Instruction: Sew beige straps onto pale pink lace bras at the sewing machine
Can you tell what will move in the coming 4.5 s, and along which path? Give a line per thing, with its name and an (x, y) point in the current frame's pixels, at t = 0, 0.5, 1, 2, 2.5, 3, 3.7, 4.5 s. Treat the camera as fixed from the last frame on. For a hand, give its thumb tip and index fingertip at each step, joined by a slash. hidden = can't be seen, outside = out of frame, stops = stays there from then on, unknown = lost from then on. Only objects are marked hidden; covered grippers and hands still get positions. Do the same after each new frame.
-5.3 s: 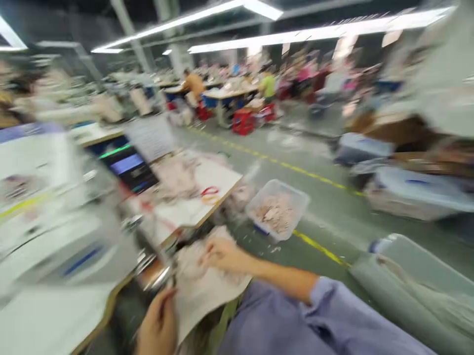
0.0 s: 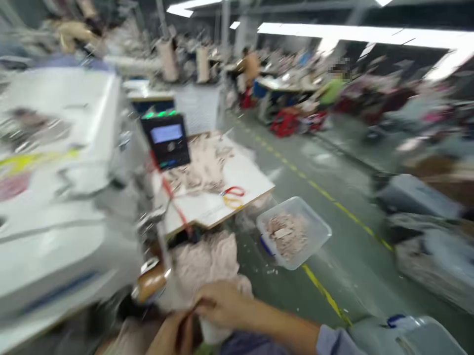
pale pink lace bra: (211, 276) (215, 274) (220, 272) (189, 312) (224, 296) (199, 300) (194, 291) (192, 312)
beige bra strap: hidden hidden hidden (203, 303) (275, 256) (239, 280) (160, 334) (168, 334)

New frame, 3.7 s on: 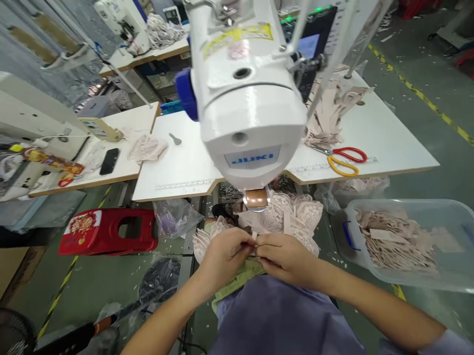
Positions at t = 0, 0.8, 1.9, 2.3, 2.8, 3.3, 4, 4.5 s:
pale pink lace bra: (285, 229) (286, 242) (278, 250) (280, 237) (275, 229) (272, 228) (281, 220) (284, 219)
beige bra strap: (254, 240) (264, 244) (278, 235) (268, 207) (264, 200) hidden hidden hidden
left hand: (249, 245)/(255, 247) (258, 233)/(263, 237) (265, 233)/(269, 235) (257, 215)/(258, 218) (243, 213)/(259, 203) (247, 209)/(255, 203) (253, 210)/(259, 199) (253, 208)/(258, 200)
right hand: (262, 255)/(261, 264) (265, 242)/(260, 249) (274, 237)/(268, 241) (268, 210)/(271, 217) (266, 202)/(278, 203) (267, 202)/(261, 199) (272, 195)/(260, 187) (264, 188)/(256, 186)

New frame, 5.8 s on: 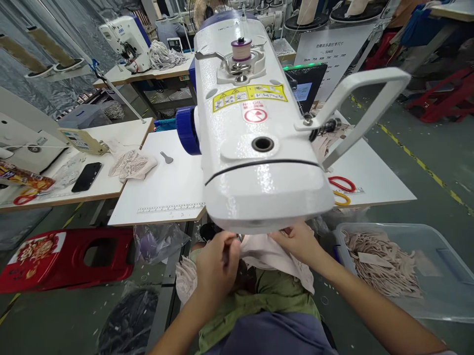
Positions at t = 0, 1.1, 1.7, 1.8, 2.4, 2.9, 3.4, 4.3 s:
pale pink lace bra: (274, 254) (254, 292) (262, 299) (271, 300) (284, 300) (270, 303) (264, 305) (253, 294)
beige bra strap: hidden (235, 253) (236, 258) (241, 256) (246, 263) (247, 262) (245, 266) (238, 260)
red and yellow scissors: (340, 189) (340, 189) (340, 189) (340, 189) (330, 188) (299, 289) (288, 291) (272, 287)
left hand: (235, 241)/(236, 241) (223, 258)/(224, 266) (236, 263)/(242, 274) (239, 261)/(242, 275) (249, 260)/(249, 274) (247, 262)/(250, 276) (243, 264)/(244, 279) (240, 258)/(240, 275)

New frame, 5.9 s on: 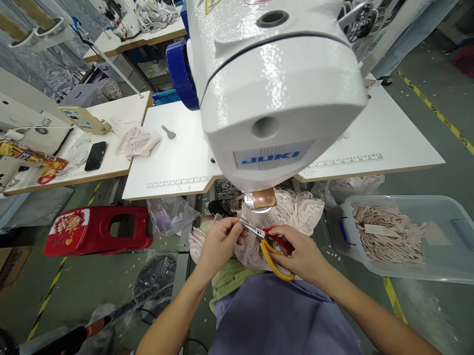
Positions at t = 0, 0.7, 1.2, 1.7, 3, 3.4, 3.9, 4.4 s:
pale pink lace bra: (256, 248) (318, 261) (334, 219) (300, 242) (288, 221) (285, 218) (286, 217) (291, 216)
red and yellow scissors: (270, 245) (336, 170) (357, 149) stops
left hand: (241, 223)/(246, 234) (247, 215)/(247, 206) unknown
right hand: (270, 249)/(266, 235) (355, 172)/(350, 169) (312, 202)/(311, 187) (276, 207)/(279, 207) (265, 171)/(263, 175) (266, 173)/(262, 176) (268, 172)/(275, 179) (271, 169)/(279, 177)

